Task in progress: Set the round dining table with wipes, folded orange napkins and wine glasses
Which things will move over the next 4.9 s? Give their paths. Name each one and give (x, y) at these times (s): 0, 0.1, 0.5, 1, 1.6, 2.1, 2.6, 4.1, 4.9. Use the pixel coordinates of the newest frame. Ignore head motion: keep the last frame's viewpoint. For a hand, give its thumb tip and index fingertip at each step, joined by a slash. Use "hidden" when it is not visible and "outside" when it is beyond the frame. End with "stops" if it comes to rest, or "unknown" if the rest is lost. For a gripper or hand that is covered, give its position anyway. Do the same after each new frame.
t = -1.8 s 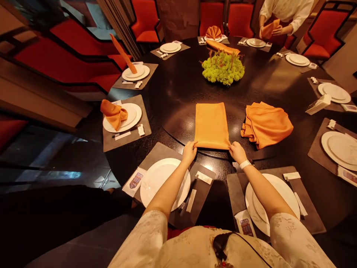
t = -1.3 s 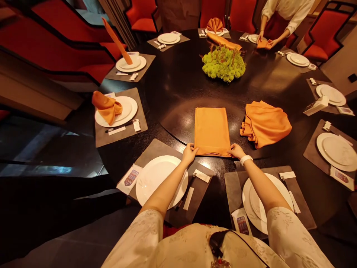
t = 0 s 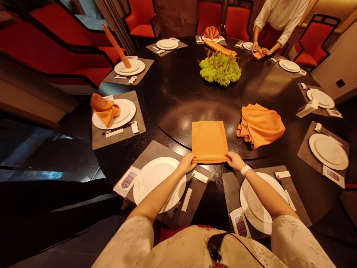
orange cloth napkin: (209, 141) (210, 141) (209, 140) (212, 143) (213, 143) (212, 144) (202, 154) (211, 148) (208, 140)
left hand: (194, 162)/(196, 157) (195, 157)/(193, 151) (195, 153)/(190, 142) (195, 155)/(198, 150) (198, 148)/(199, 145) (197, 152)/(199, 152) (200, 134)/(201, 129) (212, 142)/(214, 146) (203, 140)/(202, 140)
right hand: (227, 159)/(227, 158) (227, 155)/(228, 155) (225, 149)/(226, 145) (229, 156)/(227, 156) (225, 150)/(224, 151) (223, 150)/(222, 151) (219, 163)/(211, 151) (218, 146)/(219, 148) (213, 140)/(213, 137)

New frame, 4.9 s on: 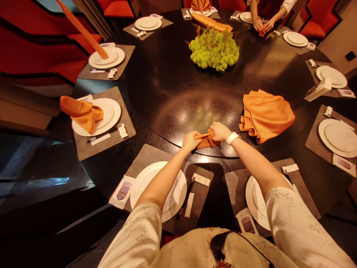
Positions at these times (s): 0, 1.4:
orange cloth napkin: (207, 138) (214, 144)
left hand: (201, 139)/(201, 139) (209, 141)/(207, 142)
right hand: (213, 138)/(212, 133) (215, 155)/(213, 150)

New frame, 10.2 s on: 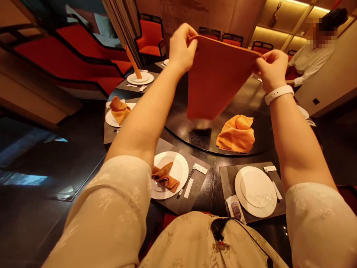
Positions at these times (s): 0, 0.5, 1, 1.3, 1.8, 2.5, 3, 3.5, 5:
orange cloth napkin: (216, 76) (201, 123) (200, 127) (199, 122) (199, 127) (199, 126) (200, 135) (199, 135) (200, 139)
left hand: (195, 47)/(196, 46) (192, 135)/(189, 134) (186, 141)/(184, 132) (182, 137)/(184, 134) (185, 142)/(183, 139) (184, 139)/(187, 135) (188, 148)/(186, 145) (188, 145)/(185, 135) (189, 143)/(187, 140)

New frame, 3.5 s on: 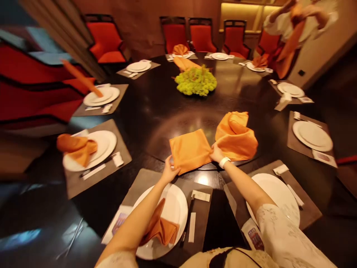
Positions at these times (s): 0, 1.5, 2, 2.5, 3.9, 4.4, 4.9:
left hand: (181, 168)/(173, 156) (181, 165)/(177, 162) (180, 163)/(175, 161) (178, 163)/(174, 160) (179, 160)/(173, 160) stops

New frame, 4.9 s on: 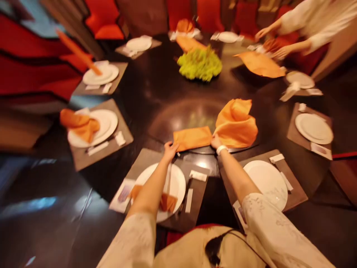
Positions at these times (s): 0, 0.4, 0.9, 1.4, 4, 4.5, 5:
orange cloth napkin: (192, 138) (193, 140) (193, 140) (192, 139) (190, 146) (190, 145) (193, 145)
left hand: (179, 146)/(173, 144) (178, 147)/(172, 145) (182, 148)/(184, 149) (181, 150)/(183, 153) unknown
right hand: (210, 137)/(211, 137) (211, 140)/(212, 139) (205, 143)/(205, 145) (203, 144)/(203, 145) (198, 142)/(198, 142) (198, 141)/(199, 142) (200, 140)/(201, 142)

